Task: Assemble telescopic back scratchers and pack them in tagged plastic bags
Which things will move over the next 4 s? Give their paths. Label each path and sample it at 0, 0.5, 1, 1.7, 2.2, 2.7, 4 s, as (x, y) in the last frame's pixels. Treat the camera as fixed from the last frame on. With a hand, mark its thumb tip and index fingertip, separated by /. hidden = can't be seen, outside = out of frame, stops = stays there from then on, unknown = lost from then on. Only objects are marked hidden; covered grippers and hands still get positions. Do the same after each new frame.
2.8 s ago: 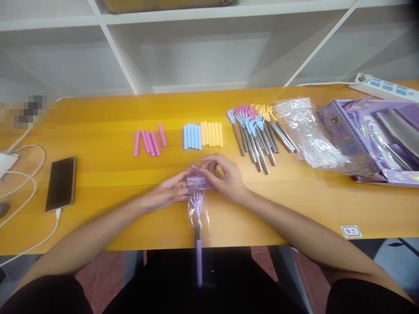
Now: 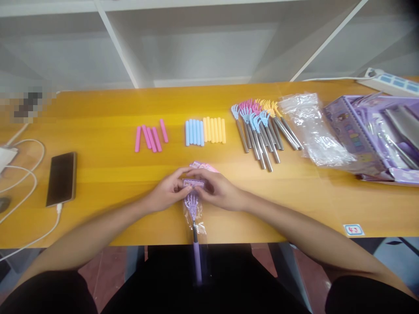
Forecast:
purple back scratcher in tagged clear bag: (194, 229) (195, 229) (196, 228) (209, 228) hidden hidden hidden
left hand: (193, 190)/(196, 170) (192, 189)/(196, 168) (192, 189)/(197, 168) (200, 218)/(207, 182) (198, 202)/(211, 185) (199, 202)/(211, 191) (196, 201)/(202, 207)
right hand: (195, 190)/(185, 176) (196, 191)/(185, 177) (204, 188)/(195, 175) (210, 233)/(208, 234) unknown

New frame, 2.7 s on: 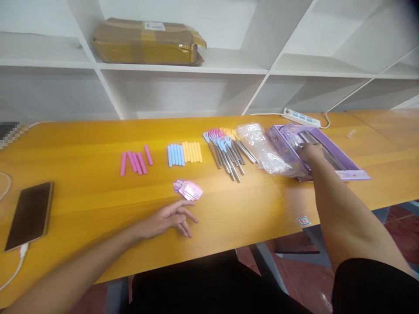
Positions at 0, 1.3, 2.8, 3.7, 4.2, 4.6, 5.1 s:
telescopic metal back scratcher with blue claw: hidden hidden (207, 141) (169, 152) (164, 157) (180, 193) (220, 168)
light blue handle sleeve: (170, 156) (170, 156) (170, 156) (160, 162) (158, 168) (157, 206) (171, 197)
left hand: (186, 215)/(196, 205) (183, 215)/(189, 222) (183, 215)/(188, 222) (182, 218)/(187, 223) (173, 198)/(181, 207) (170, 194)/(171, 199) (170, 194)/(175, 203)

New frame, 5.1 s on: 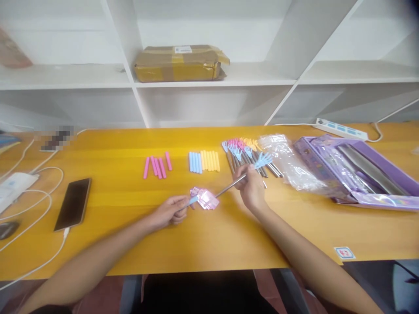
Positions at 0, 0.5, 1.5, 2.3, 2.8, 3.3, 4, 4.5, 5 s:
telescopic metal back scratcher with blue claw: (241, 178) (226, 184) (227, 187) (215, 186) (215, 190) (209, 198) (203, 199) (204, 195) (202, 191)
light blue handle sleeve: (189, 202) (191, 201) (188, 203) (183, 198) (183, 202) (187, 205) (185, 204) (185, 202) (182, 193)
left hand: (188, 199)/(192, 209) (190, 202)/(193, 209) (192, 203)/(199, 198) (189, 200)/(194, 194) (188, 202)/(193, 196) (191, 205)/(196, 199) (191, 204)/(196, 200) (191, 202)/(194, 201) (186, 193)/(186, 191)
right hand: (250, 164)/(238, 178) (232, 172)/(227, 181) (233, 177)/(226, 187) (241, 168)/(235, 169) (235, 175)/(227, 179) (225, 182)/(220, 191) (219, 186)/(214, 192) (219, 187)/(214, 183) (219, 188)/(216, 183)

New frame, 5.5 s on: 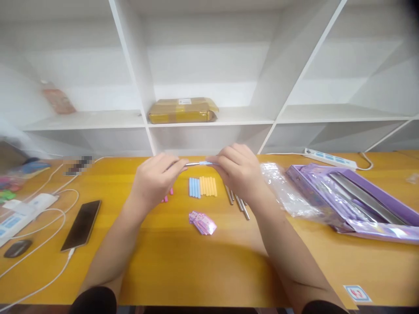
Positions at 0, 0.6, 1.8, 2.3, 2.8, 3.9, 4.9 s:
telescopic metal back scratcher with blue claw: (194, 164) (212, 142) (197, 160) (195, 163) (196, 165) (197, 169) (216, 141)
light blue handle sleeve: (172, 166) (96, 148) (178, 161) (176, 164) (176, 167) (175, 172) (104, 149)
left hand: (182, 169)/(186, 166) (110, 146)/(109, 144) (172, 162)/(180, 160) (171, 168)/(182, 165) (172, 171)/(185, 163) (167, 171)/(176, 169) (108, 151)/(111, 147)
right hand: (211, 162)/(209, 164) (306, 128)/(316, 136) (216, 155)/(214, 161) (209, 161)/(212, 164) (213, 160)/(215, 166) (226, 160)/(225, 165) (311, 121)/(319, 133)

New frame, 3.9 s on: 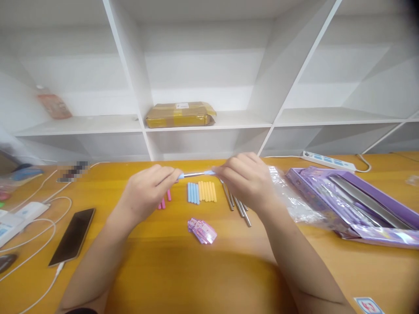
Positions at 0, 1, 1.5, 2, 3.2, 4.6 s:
telescopic metal back scratcher with blue claw: (196, 174) (215, 145) (204, 163) (198, 173) (229, 151) (188, 172)
light blue handle sleeve: (172, 177) (97, 153) (176, 171) (177, 178) (121, 162) (168, 176)
left hand: (164, 176)/(174, 174) (102, 155)/(105, 152) (165, 170)/(171, 166) (176, 178)/(179, 178) (133, 161)/(130, 166) (165, 175)/(166, 182)
right hand: (226, 165)/(225, 170) (310, 125)/(319, 136) (234, 152)/(234, 157) (214, 168)/(211, 175) (303, 132)/(316, 142) (209, 163)/(212, 171)

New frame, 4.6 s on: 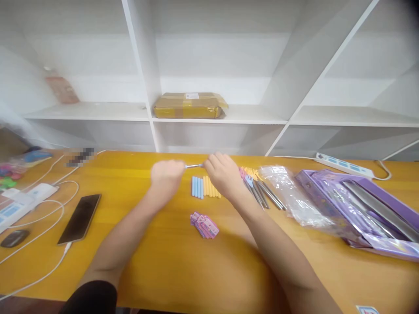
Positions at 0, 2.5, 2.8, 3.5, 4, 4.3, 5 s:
telescopic metal back scratcher with blue claw: (195, 166) (187, 166) (189, 165) (214, 168) (202, 161) (208, 157) (208, 173)
light blue handle sleeve: (174, 168) (169, 169) (171, 169) (203, 179) (196, 184) (201, 174) (228, 182)
long clear plastic bag: hidden (296, 191) (318, 186) (221, 191) (199, 163) (198, 159) (115, 142)
left hand: (171, 167)/(172, 174) (173, 174)/(166, 183) (180, 175)/(170, 181) (207, 181)/(209, 192) (216, 184)/(208, 188) (218, 189)/(210, 190) (170, 147)/(158, 146)
right hand: (218, 158)/(221, 166) (302, 186)/(311, 187) (331, 170)/(329, 174) (209, 168)/(223, 183) (207, 163)/(209, 176) (204, 165)/(203, 170) (213, 177)/(214, 182)

